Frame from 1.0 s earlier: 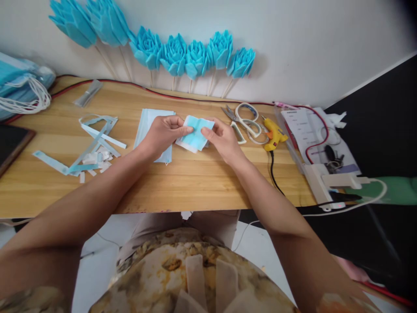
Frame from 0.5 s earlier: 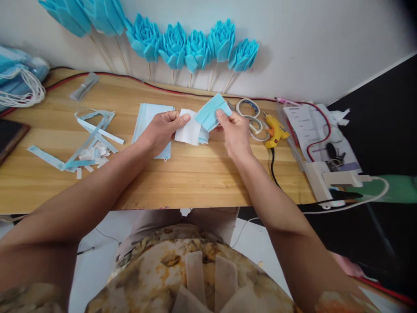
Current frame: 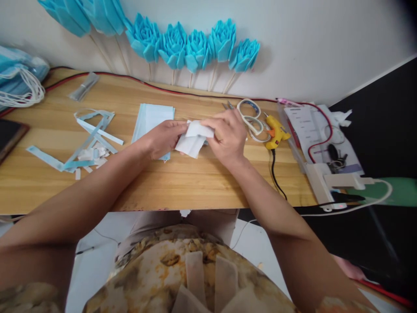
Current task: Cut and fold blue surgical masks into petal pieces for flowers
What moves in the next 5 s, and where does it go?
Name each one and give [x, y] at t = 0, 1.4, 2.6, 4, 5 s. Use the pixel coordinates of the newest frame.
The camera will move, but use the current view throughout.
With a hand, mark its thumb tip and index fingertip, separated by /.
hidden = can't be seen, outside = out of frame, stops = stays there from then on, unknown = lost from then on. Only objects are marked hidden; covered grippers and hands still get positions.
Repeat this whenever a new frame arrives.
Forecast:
left hand: [200, 125]/[194, 137] [193, 120]/[188, 133] [198, 136]/[196, 141] [198, 138]/[194, 142] [197, 129]/[191, 135]
right hand: [207, 123]/[199, 123] [205, 123]/[204, 126] [201, 123]/[205, 129] [202, 122]/[201, 127] [199, 124]/[204, 133]

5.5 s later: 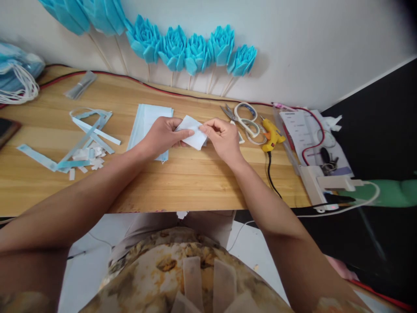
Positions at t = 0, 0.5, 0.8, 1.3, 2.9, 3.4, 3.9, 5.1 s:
folded blue-and-white mask piece: [193, 132] [236, 100] [227, 109] [196, 133] [205, 145] hidden hidden hidden
small stack of folded mask pieces: hidden [196, 136] [196, 136] [196, 136] [204, 146] [200, 137] [204, 134] [200, 137]
left hand: [195, 133]/[192, 134] [186, 122]/[184, 128] [193, 143]/[200, 135] [198, 163]/[200, 149] [201, 177]/[208, 169] [204, 146]/[201, 119] [196, 143]/[198, 135] [194, 141]/[193, 140]
right hand: [198, 124]/[201, 132] [242, 99]/[233, 104] [234, 105]/[223, 110] [198, 127]/[200, 132] [207, 142]/[204, 136] [204, 141]/[205, 139] [202, 144]/[200, 128] [202, 143]/[202, 136]

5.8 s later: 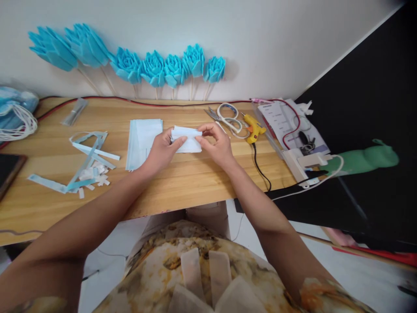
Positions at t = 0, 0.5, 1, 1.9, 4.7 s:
left hand: [188, 137]/[185, 137] [189, 137]/[188, 137] [191, 137]/[188, 138] [181, 128]/[180, 146] [187, 134]/[186, 145]

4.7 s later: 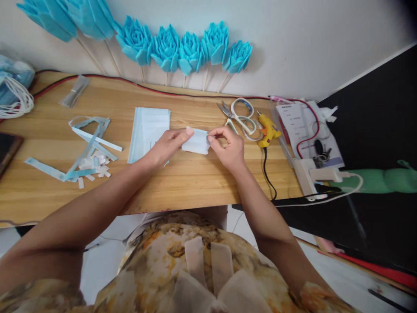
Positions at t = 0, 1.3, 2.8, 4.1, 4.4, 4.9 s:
small stack of folded mask pieces: [195, 142] [202, 136] [198, 139] stops
pleated blue-and-white mask piece: [156, 122] [156, 122] [156, 122] [159, 118] [157, 111] [164, 78]
left hand: [197, 132]/[194, 144] [203, 140]/[196, 110] [200, 159]/[204, 142] [171, 161]/[174, 148] [169, 157]/[173, 145] [166, 137]/[163, 120]
right hand: [211, 137]/[209, 138] [207, 130]/[217, 138] [202, 114]/[198, 103] [160, 106]/[162, 106] [165, 91]/[164, 94] [175, 65]/[173, 69]

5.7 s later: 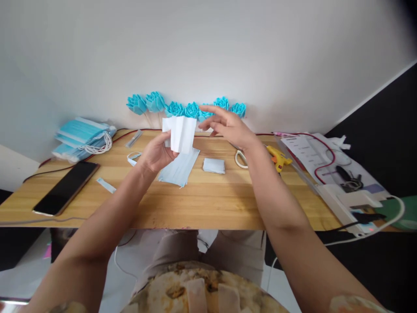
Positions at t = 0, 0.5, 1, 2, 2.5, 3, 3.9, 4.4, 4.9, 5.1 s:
pleated blue-and-white mask piece: [179, 134] [187, 155] [187, 151] [186, 151] [189, 150] [187, 148] [182, 146] [181, 146] stops
left hand: [173, 132]/[178, 129] [186, 150]/[190, 148] [185, 148]/[188, 151] [190, 148]/[192, 153] [189, 146]/[187, 152] [183, 143]/[183, 152] [183, 144]/[180, 147] stops
right hand: [208, 126]/[198, 109] [188, 150]/[190, 155] [191, 144]/[194, 147] [190, 144]/[187, 140] [189, 140]/[192, 143] [189, 138]/[196, 144] [182, 154]/[178, 135] [190, 148]/[182, 138] [190, 146]/[184, 137] [185, 148]/[182, 139]

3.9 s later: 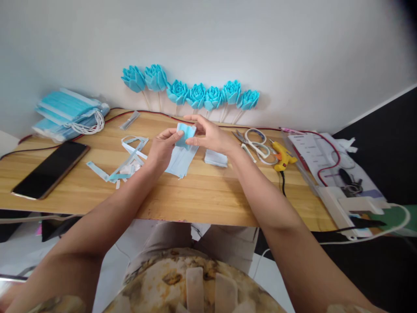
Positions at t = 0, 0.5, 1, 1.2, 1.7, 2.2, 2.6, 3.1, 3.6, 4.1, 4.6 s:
pleated blue-and-white mask piece: [186, 134] [184, 133] [184, 131] [184, 130] [189, 132] [198, 141] [199, 143] [200, 142] [199, 145] [195, 140] [194, 140]
left hand: [186, 132]/[183, 135] [181, 130]/[179, 132] [182, 130]/[180, 132] [183, 130]/[181, 134] [186, 130]/[183, 135] [194, 139]/[191, 143] [198, 140]/[193, 147] [201, 140]/[191, 151] [198, 138]/[195, 146] [195, 139]/[192, 142] [196, 140]/[196, 138]
right hand: [184, 143]/[180, 120] [193, 137]/[185, 125] [193, 135]/[186, 123] [187, 136]/[184, 125] [194, 128]/[197, 136] [195, 144]/[199, 146] [201, 140]/[203, 148] [201, 139]/[204, 146] [197, 144]/[200, 147] [199, 141]/[204, 149] [202, 139]/[203, 148]

